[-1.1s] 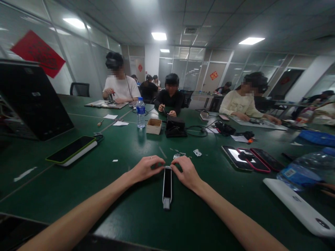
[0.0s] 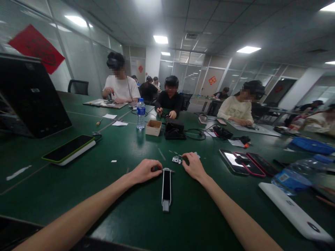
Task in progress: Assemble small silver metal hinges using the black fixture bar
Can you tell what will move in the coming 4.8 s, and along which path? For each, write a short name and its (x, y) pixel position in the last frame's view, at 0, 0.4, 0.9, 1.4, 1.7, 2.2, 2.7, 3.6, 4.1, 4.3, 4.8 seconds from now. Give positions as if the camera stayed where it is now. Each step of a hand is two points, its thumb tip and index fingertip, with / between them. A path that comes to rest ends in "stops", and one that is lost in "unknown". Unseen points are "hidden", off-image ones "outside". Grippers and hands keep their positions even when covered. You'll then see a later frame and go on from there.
right hand: (184, 160)/(182, 158) (183, 160)/(183, 162) (177, 167)/(174, 168) (177, 172)/(174, 171) (175, 173)/(174, 171) (175, 173)/(174, 171) (174, 174)/(174, 172) (172, 171)/(172, 171) (172, 171)/(173, 170) (174, 169)/(173, 170) (172, 171)/(169, 170)

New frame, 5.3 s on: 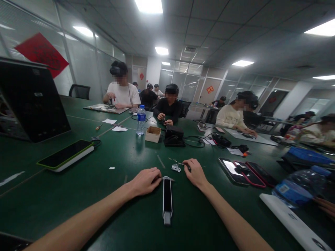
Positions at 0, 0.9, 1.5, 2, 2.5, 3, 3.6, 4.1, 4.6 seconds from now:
left hand: (161, 180)/(161, 180) (161, 180)/(161, 180) (161, 178)/(162, 173) (155, 181)/(156, 177) (155, 175)/(155, 178) (156, 177)/(158, 176) (158, 180)/(159, 179) stops
right hand: (185, 165)/(182, 164) (186, 174)/(186, 176) (175, 172)/(174, 175) (175, 173)/(173, 172) (175, 174)/(172, 174) (176, 179)/(174, 179) (175, 181)/(173, 180) (175, 179)/(171, 179) (175, 182)/(173, 181)

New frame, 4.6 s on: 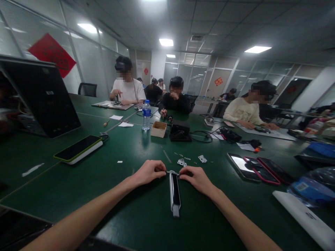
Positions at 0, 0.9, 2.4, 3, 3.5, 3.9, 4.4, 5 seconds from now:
left hand: (166, 174)/(166, 173) (167, 175)/(168, 173) (167, 175)/(169, 172) (167, 176)/(168, 173) (167, 175)/(169, 164) (170, 175)/(172, 173) (164, 173)/(167, 171) (165, 173)/(167, 172)
right hand: (181, 177)/(179, 175) (178, 176)/(178, 174) (181, 177)/(180, 171) (182, 178)/(182, 178) (182, 169)/(180, 167) (173, 173)/(174, 173) (182, 176)/(181, 176) (181, 176)/(179, 177)

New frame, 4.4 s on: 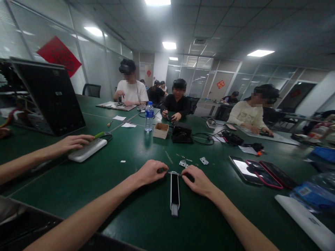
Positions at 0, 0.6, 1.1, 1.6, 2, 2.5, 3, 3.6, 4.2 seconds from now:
black bar with silver metal frame: (175, 192) (175, 192) (174, 190) (173, 189) (175, 191) (175, 190) (187, 190) stops
left hand: (165, 173)/(169, 171) (167, 173)/(169, 172) (166, 172)/(167, 175) (167, 172)/(166, 176) (168, 172)/(167, 177) (169, 173)/(165, 176) (171, 182)/(168, 185) (172, 178)/(169, 176) (172, 185)/(168, 180)

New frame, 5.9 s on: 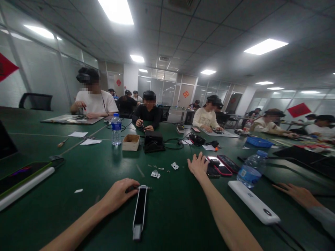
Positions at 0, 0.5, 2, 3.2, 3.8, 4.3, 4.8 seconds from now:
right hand: (189, 159)/(196, 155) (189, 159)/(197, 157) (188, 161)/(188, 158) (159, 167)/(158, 169) (156, 174)/(154, 176) (154, 183)/(153, 185) (151, 188)/(150, 189)

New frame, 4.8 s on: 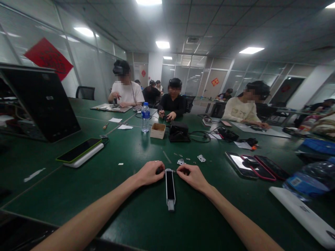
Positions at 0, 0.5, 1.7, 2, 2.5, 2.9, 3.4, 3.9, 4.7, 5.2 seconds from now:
left hand: (164, 173)/(164, 172) (165, 173)/(164, 172) (165, 173)/(165, 172) (165, 172)/(165, 172) (164, 174)/(166, 170) (160, 165)/(162, 163) (164, 163)/(164, 161) (162, 163)/(163, 164) (162, 172)/(163, 171) (164, 173)/(165, 171)
right hand: (178, 172)/(177, 173) (176, 173)/(175, 173) (175, 173)/(173, 172) (175, 173)/(173, 171) (184, 156)/(181, 155) (179, 155)/(179, 157) (164, 160)/(164, 161) (176, 164)/(175, 165) (177, 174)/(175, 174) (178, 173)/(175, 174)

